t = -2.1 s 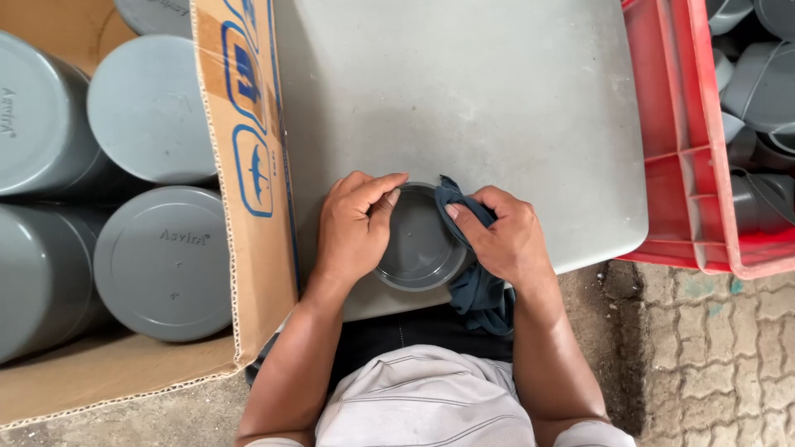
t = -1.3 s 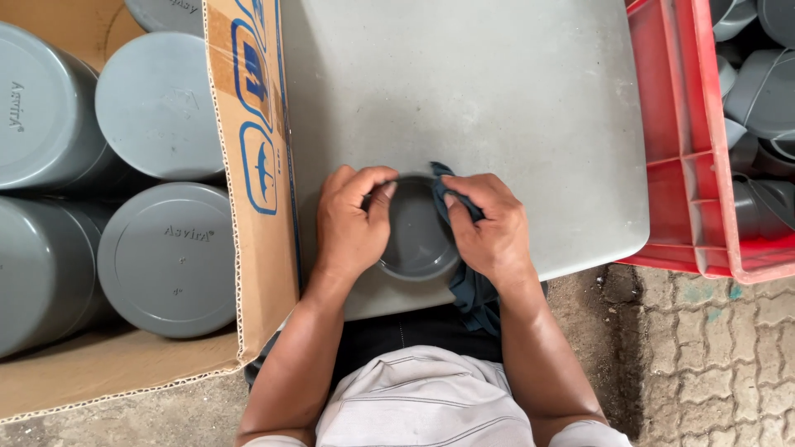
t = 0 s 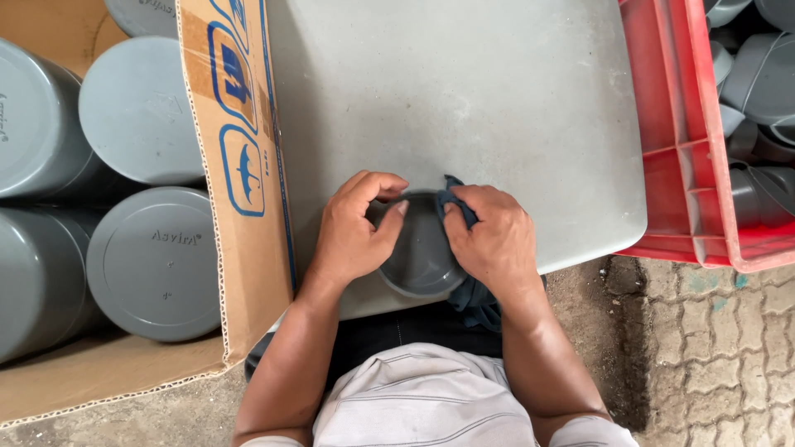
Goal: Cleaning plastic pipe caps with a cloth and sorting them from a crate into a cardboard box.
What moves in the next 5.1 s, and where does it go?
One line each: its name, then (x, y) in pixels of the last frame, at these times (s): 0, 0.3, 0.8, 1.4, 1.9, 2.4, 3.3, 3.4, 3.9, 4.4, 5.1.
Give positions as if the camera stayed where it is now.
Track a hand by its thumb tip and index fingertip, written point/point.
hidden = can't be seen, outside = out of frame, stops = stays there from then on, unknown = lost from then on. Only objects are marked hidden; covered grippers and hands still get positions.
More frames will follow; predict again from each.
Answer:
dark blue cloth: (467, 248) (458, 243) (457, 229) (455, 231) (452, 232) (449, 222) (447, 226) (444, 223) (446, 220) (448, 227) (441, 224)
left hand: (403, 206)/(407, 189) (391, 201)/(399, 185) (389, 199)/(395, 179) (402, 199)/(393, 197) (400, 207)/(400, 203) (397, 195)/(411, 184) (409, 203)/(415, 191) (404, 198)/(410, 194) (401, 194)/(409, 184) (410, 208)/(401, 206) (398, 201)/(406, 188)
right hand: (451, 205)/(453, 192) (433, 202)/(427, 180) (422, 192)/(429, 180) (424, 205)/(423, 191) (431, 210)/(439, 192) (426, 205)/(440, 183) (430, 214)/(443, 190) (425, 216)/(438, 186) (426, 204)/(436, 182) (427, 214)/(433, 193) (417, 208)/(422, 187)

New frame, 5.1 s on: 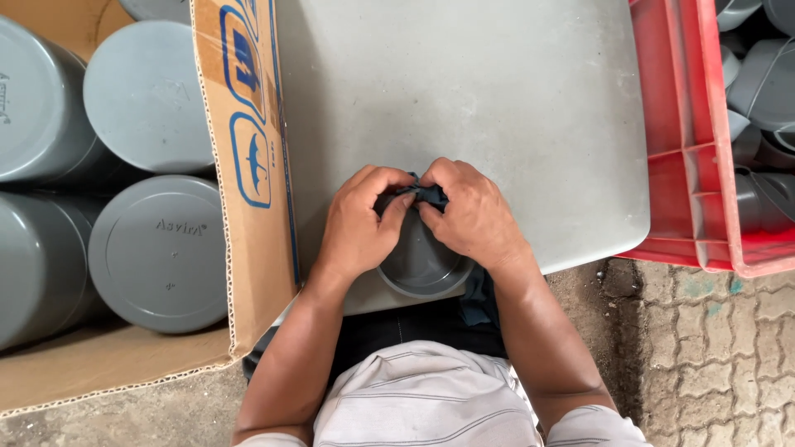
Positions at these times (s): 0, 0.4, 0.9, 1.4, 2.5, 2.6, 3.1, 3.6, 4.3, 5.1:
small grey plastic cap: (425, 243) (426, 249) (422, 242) (420, 235) (421, 237) (424, 260) (417, 236) (416, 224) (418, 228) (422, 234)
left hand: (405, 197)/(414, 183) (407, 204)/(414, 186) (405, 202)/(417, 185) (397, 196)/(415, 182) (405, 196)/(414, 182) (414, 209)/(421, 194) (391, 195)/(414, 186) (388, 181)/(390, 164) (401, 191)/(403, 168) (401, 187)/(411, 172)
right hand: (422, 205)/(429, 183) (433, 207)/(445, 188) (440, 210)/(456, 190) (444, 207)/(460, 189) (442, 205)/(457, 188) (420, 219)/(428, 202) (434, 201)/(449, 181) (444, 201)/(461, 183) (437, 197)/(453, 179) (435, 201)/(454, 181)

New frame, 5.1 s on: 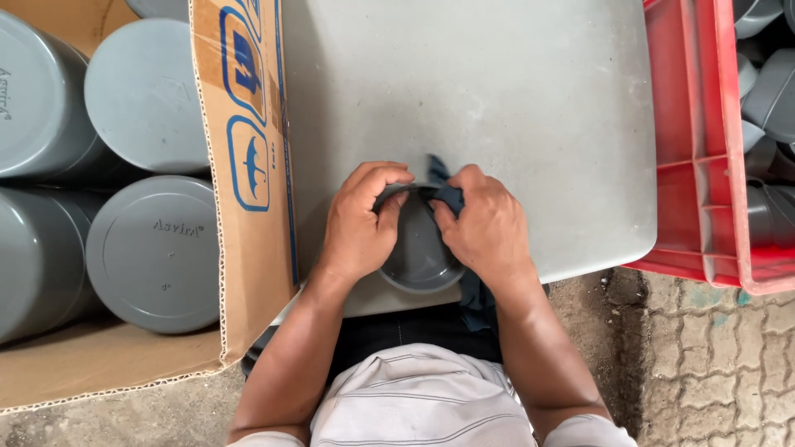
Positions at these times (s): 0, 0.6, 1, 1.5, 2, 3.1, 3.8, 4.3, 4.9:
small grey plastic cap: (421, 238) (416, 228) (420, 236) (418, 222) stops
dark blue cloth: (457, 221) (461, 219) (454, 217) (464, 212) (440, 222) (425, 216) (424, 218) (421, 222) (421, 226)
left hand: (401, 191)/(411, 177) (391, 182)/(400, 169) (396, 192)/(404, 177) (387, 186)/(398, 170) (390, 184)/(399, 169) (390, 184)/(405, 175) (391, 178)/(400, 171) stops
right hand: (436, 205)/(456, 186) (443, 202)/(465, 189) (435, 200)/(451, 184) (446, 194)/(477, 173) (438, 239)/(432, 204) (408, 238)/(410, 212) (372, 290)/(414, 206) (380, 287)/(399, 208) (422, 213)/(419, 201)

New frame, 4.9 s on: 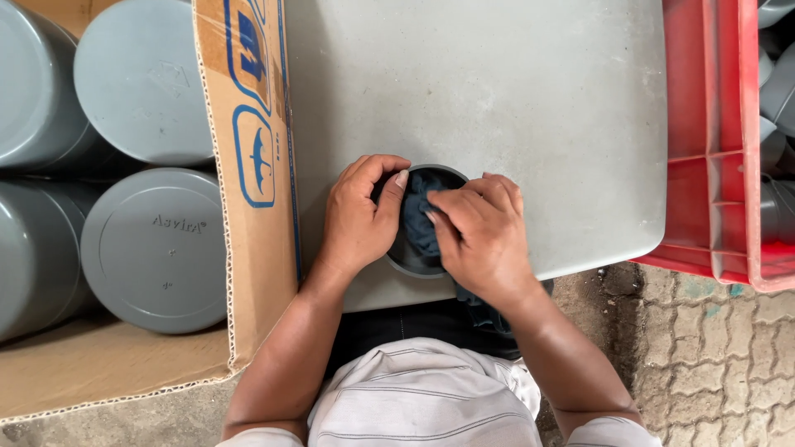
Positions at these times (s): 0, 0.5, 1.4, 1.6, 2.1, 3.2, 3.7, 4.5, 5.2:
small grey plastic cap: (426, 221) (430, 222) (431, 222) (432, 221) (439, 207) (445, 211) (445, 209) (451, 201) (445, 216)
dark blue cloth: (430, 223) (429, 221) (432, 217) (431, 214) (438, 200) (447, 206) (446, 205) (457, 208) (439, 211)
left hand: (401, 173)/(410, 165) (395, 169)/(409, 164) (399, 175)/(412, 167) (399, 174)/(412, 163) (410, 177)/(422, 148) (431, 273)/(439, 198) (438, 264)/(431, 216) (433, 258)/(437, 226) (434, 271)/(427, 229)
right hand: (432, 210)/(429, 198) (404, 286)/(408, 237) (375, 314)/(410, 212) (375, 311)/(416, 214) (377, 277)/(422, 187) (404, 307)/(424, 203) (413, 292)/(418, 214) (409, 286)/(444, 203) (417, 292)/(436, 203)

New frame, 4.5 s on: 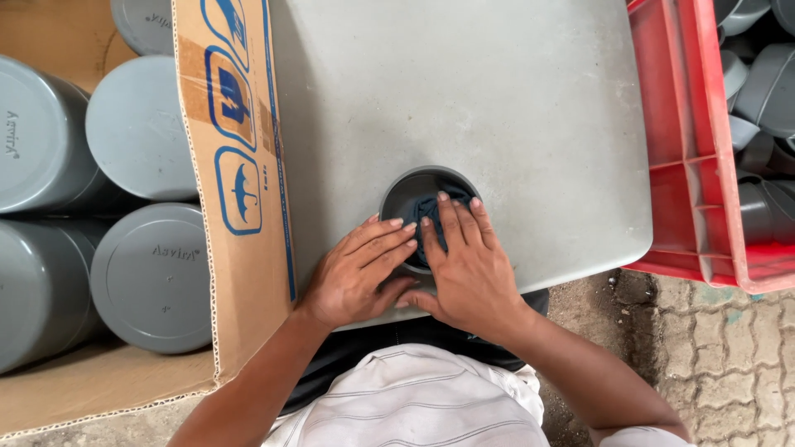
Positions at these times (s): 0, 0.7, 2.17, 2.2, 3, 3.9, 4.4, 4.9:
small grey plastic cap: (431, 220) (427, 234) (450, 207) (451, 209) (439, 217) (430, 210) (431, 208) (437, 210)
dark blue cloth: (439, 226) (422, 229) (446, 204) (448, 206) (445, 229) (436, 220) (424, 213) (432, 212)
left hand: (416, 274)/(416, 244) (418, 286)/(408, 247) (440, 261)/(437, 215) (439, 260)/(438, 212) (446, 272)/(411, 243) (429, 252)/(408, 191) (431, 255)/(408, 185) (437, 262)/(412, 190)
right hand: (397, 302)/(426, 221) (405, 307)/(419, 222) (427, 296)/(430, 212) (426, 302)/(427, 219) (400, 310)/(435, 231) (399, 303)/(418, 228) (397, 303)/(404, 226) (410, 294)/(410, 221)

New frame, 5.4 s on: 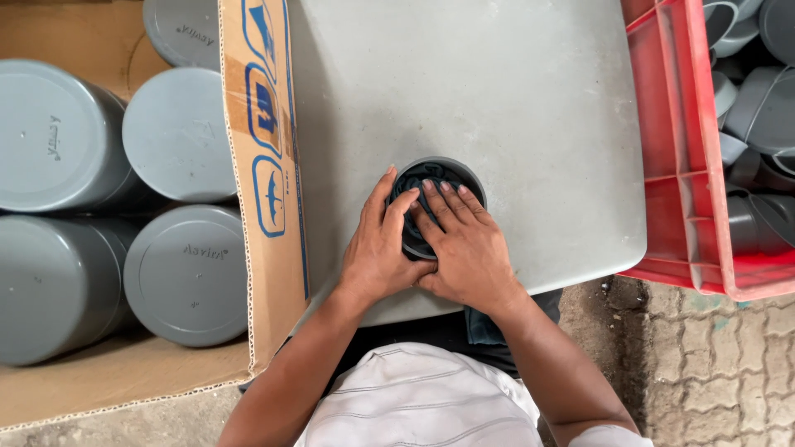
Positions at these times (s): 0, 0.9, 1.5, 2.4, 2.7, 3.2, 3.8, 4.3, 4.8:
small grey plastic cap: (437, 209) (437, 208) (430, 195) (433, 203) (434, 201) (432, 193) (435, 180) (427, 189) (429, 195)
dark blue cloth: (434, 205) (432, 205) (428, 191) (428, 198) (429, 196) (426, 191) (428, 178) (421, 189) (422, 195)
left hand: (442, 256)/(414, 189) (441, 255)/(416, 189) (445, 239)/(407, 179) (446, 250)/(414, 187) (446, 245)/(412, 184) (432, 233)/(407, 173) (423, 230)/(400, 171) (431, 244)/(399, 170) (434, 246)/(397, 176)
right hand: (418, 270)/(413, 204) (420, 266)/(412, 205) (422, 257)/(408, 192) (421, 259)/(408, 200) (420, 256)/(409, 197) (402, 259)/(406, 189) (419, 240)/(407, 182) (415, 249)/(404, 198) (420, 258)/(404, 204)

